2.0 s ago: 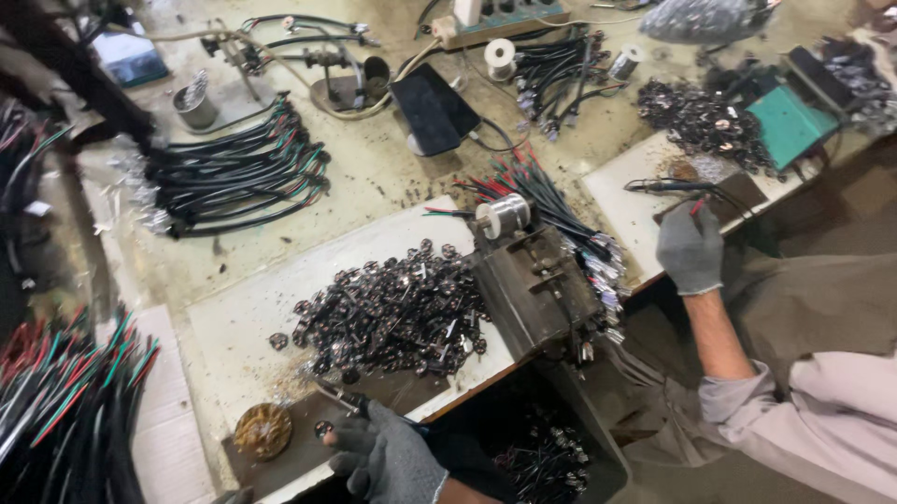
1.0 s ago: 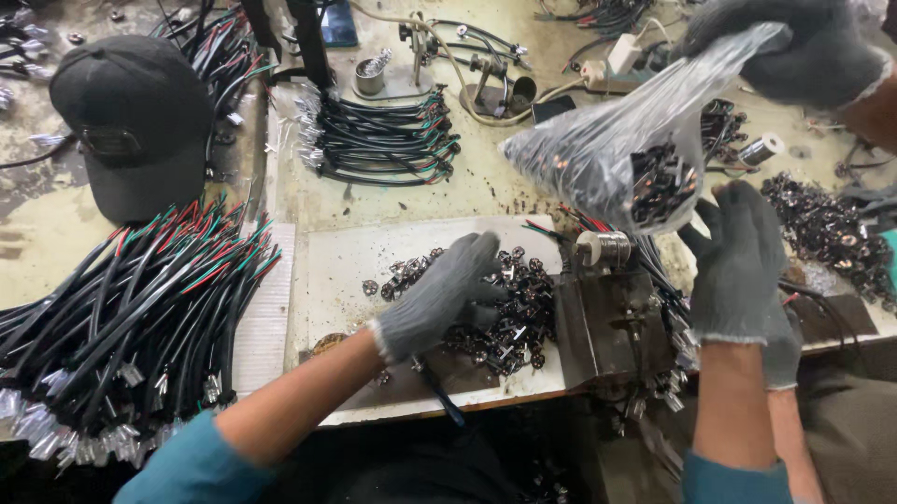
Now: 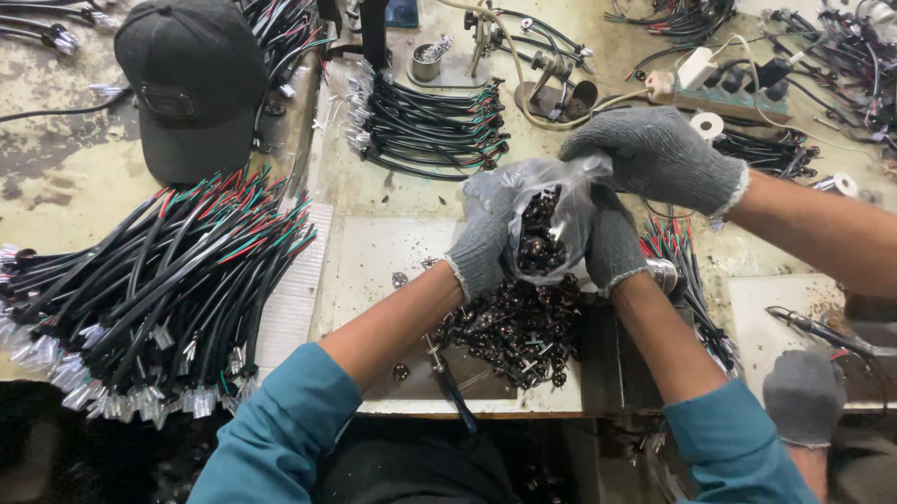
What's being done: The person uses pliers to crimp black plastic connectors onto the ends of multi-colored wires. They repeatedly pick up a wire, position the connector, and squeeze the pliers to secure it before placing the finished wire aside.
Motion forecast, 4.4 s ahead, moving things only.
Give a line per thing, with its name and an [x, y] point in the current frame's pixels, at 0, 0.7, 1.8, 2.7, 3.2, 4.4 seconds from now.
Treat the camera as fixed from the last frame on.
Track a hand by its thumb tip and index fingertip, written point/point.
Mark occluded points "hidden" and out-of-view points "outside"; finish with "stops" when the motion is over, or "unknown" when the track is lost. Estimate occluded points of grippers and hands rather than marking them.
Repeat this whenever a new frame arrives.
clear plastic bag of connectors: [544, 217] [561, 238] [566, 241] [576, 241] [565, 245] [574, 201]
left hand: [526, 171]/[551, 172] [553, 182]/[521, 198] [550, 180]/[515, 206] [552, 183]/[582, 191] [545, 186]/[532, 202] [576, 147]/[568, 168]
right hand: [593, 180]/[573, 173] [588, 201]/[575, 188] [591, 261]/[598, 249] [638, 266]/[637, 257] [648, 240]/[631, 243] [621, 180]/[627, 179]

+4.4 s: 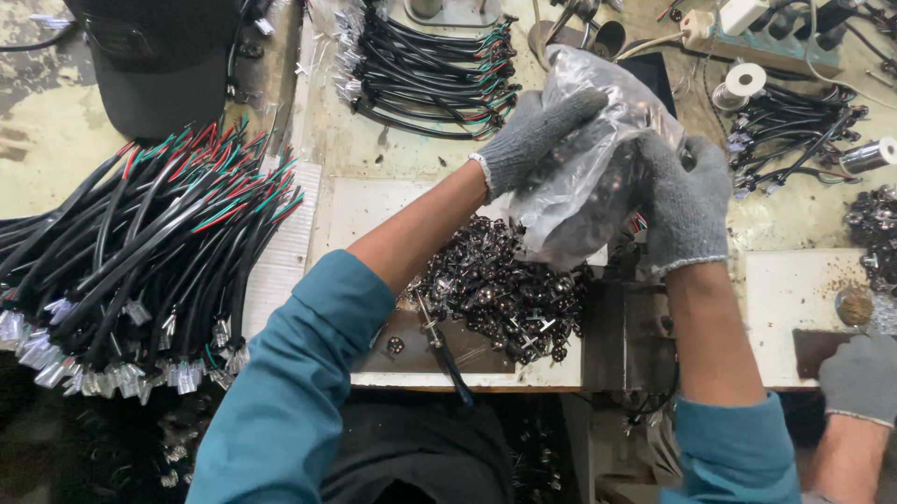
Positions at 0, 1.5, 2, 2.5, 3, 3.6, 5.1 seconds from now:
clear plastic bag of connectors: [591, 161] [558, 196] [558, 204] [571, 192] stops
blue-handled soldering iron: [443, 353] [443, 353] [443, 353] [443, 353] [443, 353] [443, 353] [448, 404]
black smartphone: [649, 81] [649, 81] [649, 81] [638, 100] [640, 108] stops
left hand: [601, 98]/[588, 122] [579, 138]/[568, 143] [574, 133]/[527, 146] [585, 124]/[545, 136] [476, 221]/[471, 197] [469, 253]/[477, 209] [439, 408]/[453, 405]
right hand: [648, 139]/[654, 137] [617, 180]/[642, 166] [602, 181]/[616, 167] [610, 149]/[638, 133] [492, 388]/[560, 368] [472, 346]/[573, 299] [428, 443]/[438, 422]

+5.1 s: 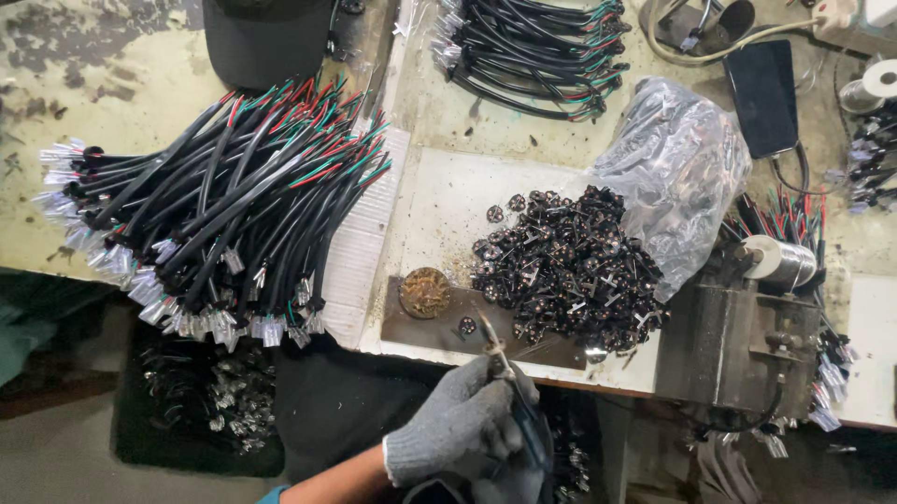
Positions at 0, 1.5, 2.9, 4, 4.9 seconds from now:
blue-handled soldering iron: [514, 392] [523, 394] [457, 351] [424, 369] [520, 397]
empty white spool: hidden hidden hidden [758, 106] [776, 103]
left hand: [506, 394]/[519, 394] [249, 187]/[231, 186] [476, 374]/[472, 370] [452, 388]/[446, 372] [526, 389]/[530, 389]
right hand: [488, 428]/[498, 409] [495, 369]/[491, 355] [792, 191]/[814, 168] [775, 98]/[816, 89] [510, 402]/[526, 353]

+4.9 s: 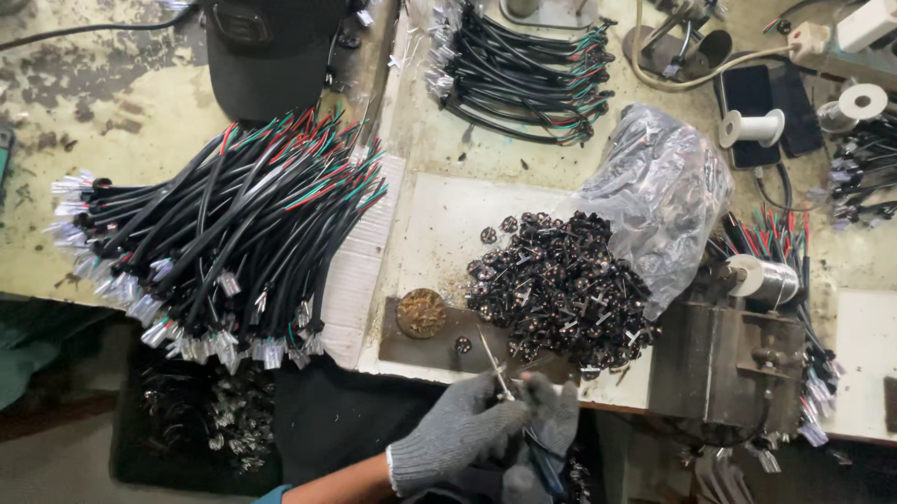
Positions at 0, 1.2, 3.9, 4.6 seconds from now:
blue-handled soldering iron: [517, 413] [536, 427] hidden [503, 408]
left hand: [523, 405]/[527, 405] [285, 266]/[274, 270] [428, 397]/[432, 386] [437, 402]/[433, 400]
right hand: [508, 418]/[522, 369] [512, 396]/[509, 379] unknown

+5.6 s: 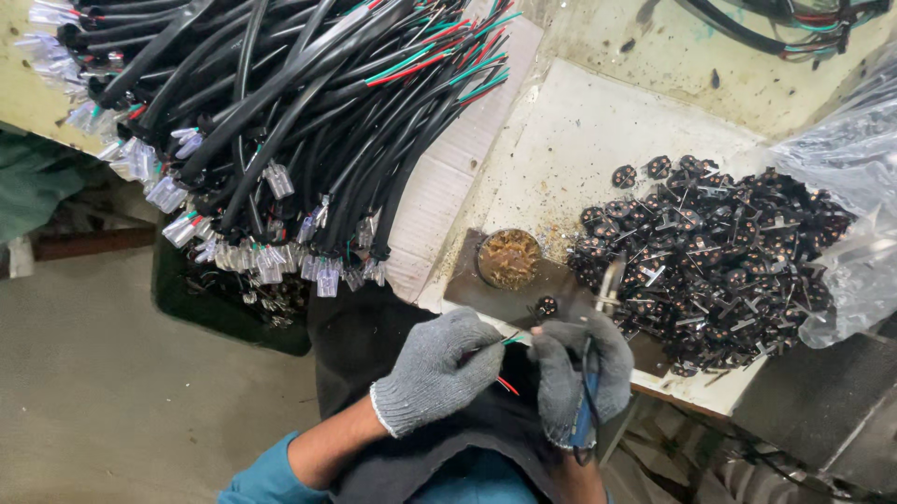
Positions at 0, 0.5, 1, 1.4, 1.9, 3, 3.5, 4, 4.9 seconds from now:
blue-handled soldering iron: [593, 357] [547, 358] [592, 395] [563, 406] [567, 414] [590, 411] [571, 412] [581, 408] [585, 407]
black cable with colored wire ends: [493, 353] [472, 317] [493, 328] [501, 328] stops
small round black connector: [547, 307] [525, 307] [516, 315] stops
left hand: [498, 355]/[496, 345] [487, 313]/[478, 303] [508, 336]/[500, 321] [513, 339]/[503, 324] [515, 346]/[501, 338] [521, 355]/[501, 343] stops
right hand: [543, 342]/[592, 317] [532, 315]/[548, 303] [581, 373]/[574, 356] [543, 395]/[559, 372] [549, 388]/[551, 375] [569, 387]/[572, 369] [551, 393]/[560, 374] [562, 381]/[560, 364] [561, 384]/[564, 366]

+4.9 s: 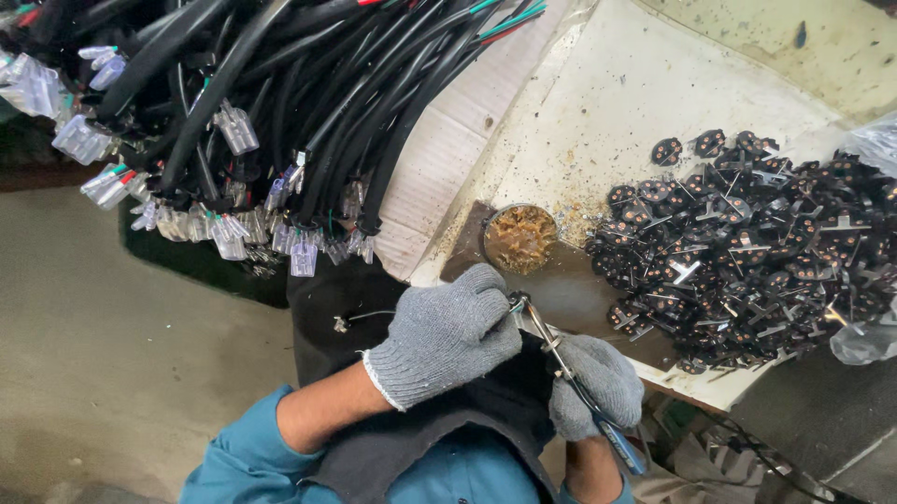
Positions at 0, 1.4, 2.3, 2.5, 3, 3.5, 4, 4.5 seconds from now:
blue-handled soldering iron: [580, 389] [597, 371] [538, 362] [554, 355] [584, 384] [596, 383] [598, 359] [612, 387]
right hand: [558, 364]/[562, 345] [603, 358]/[576, 348] [550, 354]/[547, 333] [538, 346]/[550, 319] [565, 356]/[567, 340] [587, 372]/[588, 343] [595, 351]/[594, 324] [601, 362]/[583, 330]

